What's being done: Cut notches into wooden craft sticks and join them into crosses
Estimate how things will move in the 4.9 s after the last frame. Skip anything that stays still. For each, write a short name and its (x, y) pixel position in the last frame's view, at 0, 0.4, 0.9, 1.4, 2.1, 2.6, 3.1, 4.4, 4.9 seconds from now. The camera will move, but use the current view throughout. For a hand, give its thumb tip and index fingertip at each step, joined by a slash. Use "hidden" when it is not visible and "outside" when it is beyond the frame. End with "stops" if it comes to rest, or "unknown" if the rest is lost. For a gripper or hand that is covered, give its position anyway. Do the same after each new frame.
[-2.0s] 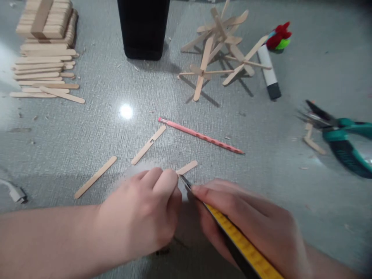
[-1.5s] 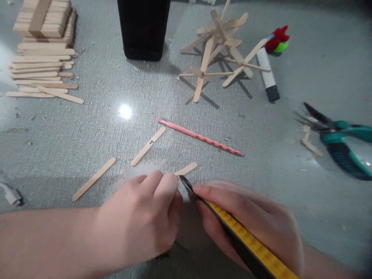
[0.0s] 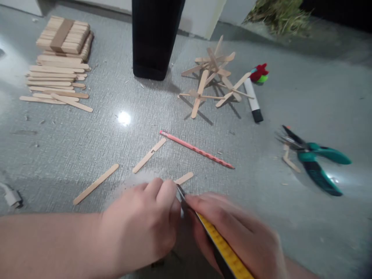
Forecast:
yellow and black utility knife: (220, 248) (222, 258) (244, 243) (247, 242) outside (259, 273) (252, 271) outside (242, 278)
wooden craft stick: (176, 183) (177, 183) (173, 185) (169, 183) (165, 211) (167, 211) (169, 208) (170, 211) (172, 209)
left hand: (165, 210)/(167, 214) (165, 209)/(166, 213) (165, 209)/(168, 206) (162, 197)/(153, 200) (173, 235)/(179, 197) (165, 225)/(188, 192) (165, 226)/(188, 193) (167, 224)/(190, 194) (164, 226)/(189, 195)
right hand: (198, 214)/(182, 213) (196, 215)/(180, 216) (200, 201)/(191, 191) (197, 197)/(190, 185) (212, 228)/(198, 229) (198, 223)/(190, 227) (199, 222)/(187, 227) (193, 237)/(184, 242) (201, 230)/(186, 228)

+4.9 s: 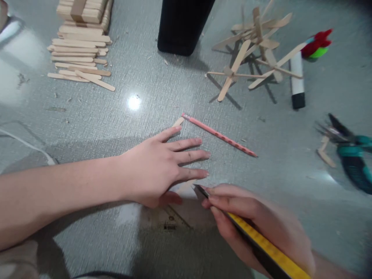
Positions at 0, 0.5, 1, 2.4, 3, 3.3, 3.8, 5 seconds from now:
yellow and black utility knife: (256, 243) (281, 238) (301, 234) (252, 241) (248, 242) (243, 242) hidden (232, 243)
wooden craft stick: (187, 187) (181, 186) (195, 175) (186, 184) stops
left hand: (179, 200)/(205, 176) (193, 200)/(200, 166) (190, 173)/(181, 176) (177, 197)/(208, 173) (174, 194)/(207, 172) (176, 193)/(208, 174) (178, 194)/(209, 176) (182, 193)/(210, 177)
right hand: (216, 205)/(205, 201) (225, 201)/(221, 199) (233, 195)/(234, 190) (210, 203)/(204, 202) (207, 204)/(201, 203) (204, 206)/(200, 209) unknown

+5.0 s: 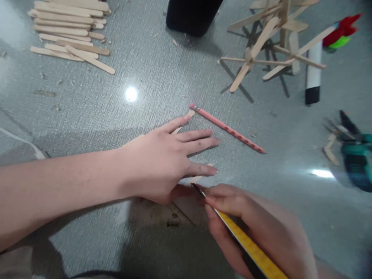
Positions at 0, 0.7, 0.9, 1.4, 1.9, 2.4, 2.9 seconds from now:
yellow and black utility knife: (247, 246) (249, 246) (249, 246) (272, 242) (297, 246) (277, 247) (259, 251)
left hand: (186, 189)/(216, 173) (180, 186)/(216, 172) (186, 188)/(216, 173) (187, 192)/(204, 170) (187, 168)/(180, 180) (193, 165)/(179, 177) (183, 160)/(181, 179)
right hand: (213, 205)/(212, 220) (215, 204)/(212, 211) (215, 205)/(223, 230) (226, 207)/(224, 206) (232, 202)/(222, 199) (221, 201)/(218, 203) (215, 204)/(210, 203)

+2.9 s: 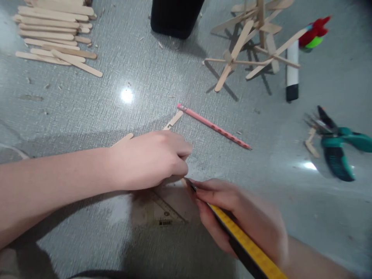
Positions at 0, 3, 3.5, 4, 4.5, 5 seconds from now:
yellow and black utility knife: (239, 242) hidden (286, 253) (254, 252) (253, 257) (248, 254)
wooden craft stick: (185, 183) hidden (184, 184) (177, 177) stops

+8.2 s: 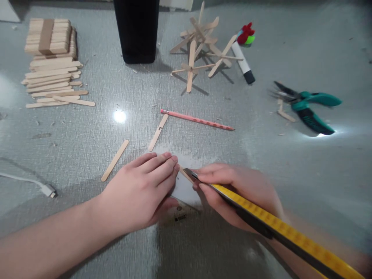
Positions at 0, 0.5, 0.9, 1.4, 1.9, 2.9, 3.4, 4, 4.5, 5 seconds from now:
yellow and black utility knife: (263, 221) (259, 220) (259, 220) (257, 219) (255, 223) (261, 218) (261, 217) (324, 229) (291, 219) (209, 180)
wooden craft stick: (182, 171) (182, 171) (182, 171) (181, 171) (182, 171) (182, 171) (182, 170) (185, 174) (177, 177) (184, 177)
left hand: (177, 198)/(179, 170) (176, 197)/(179, 170) (175, 196)/(179, 170) (176, 197)/(179, 170) (175, 195)/(179, 170) (176, 196)/(179, 170) (175, 195)/(179, 169) (172, 176)/(175, 171) (160, 173)/(164, 176) (177, 199)/(179, 178)
right hand: (203, 182)/(200, 186) (200, 181)/(196, 185) (202, 182)/(199, 186) (202, 182)/(198, 185) (202, 183)/(198, 188) (200, 181)/(195, 183) (201, 182)/(197, 184) (211, 178)/(213, 180) (213, 170)/(214, 169) (214, 164)/(197, 152)

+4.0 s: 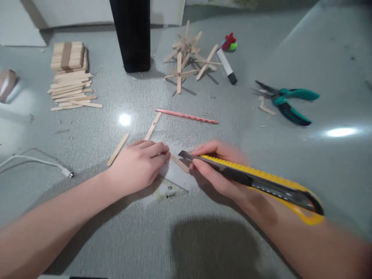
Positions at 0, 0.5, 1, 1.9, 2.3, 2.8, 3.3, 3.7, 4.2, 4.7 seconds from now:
yellow and black utility knife: (253, 180) (241, 180) (192, 163) (195, 172) stops
wooden craft stick: (175, 160) (168, 163) (170, 157) (183, 170) (184, 173) (184, 175) (184, 174) (182, 177) (182, 182) (182, 176)
left hand: (163, 161)/(168, 158) (155, 159)/(158, 162) (165, 174)/(167, 160) (178, 186)/(181, 177) (176, 186)/(182, 182) (177, 187)/(185, 181) (179, 184)/(180, 180) (173, 182)/(182, 184) (165, 176)/(170, 181) (169, 174)/(178, 168)
right hand: (193, 160)/(193, 161) (194, 153)/(195, 153) (199, 151)/(186, 143) (182, 180)/(179, 182) (182, 182)/(180, 183) (184, 182)/(185, 179) (183, 177)/(183, 173) (178, 183)/(182, 182) (180, 178)/(184, 180) (185, 175)/(187, 178)

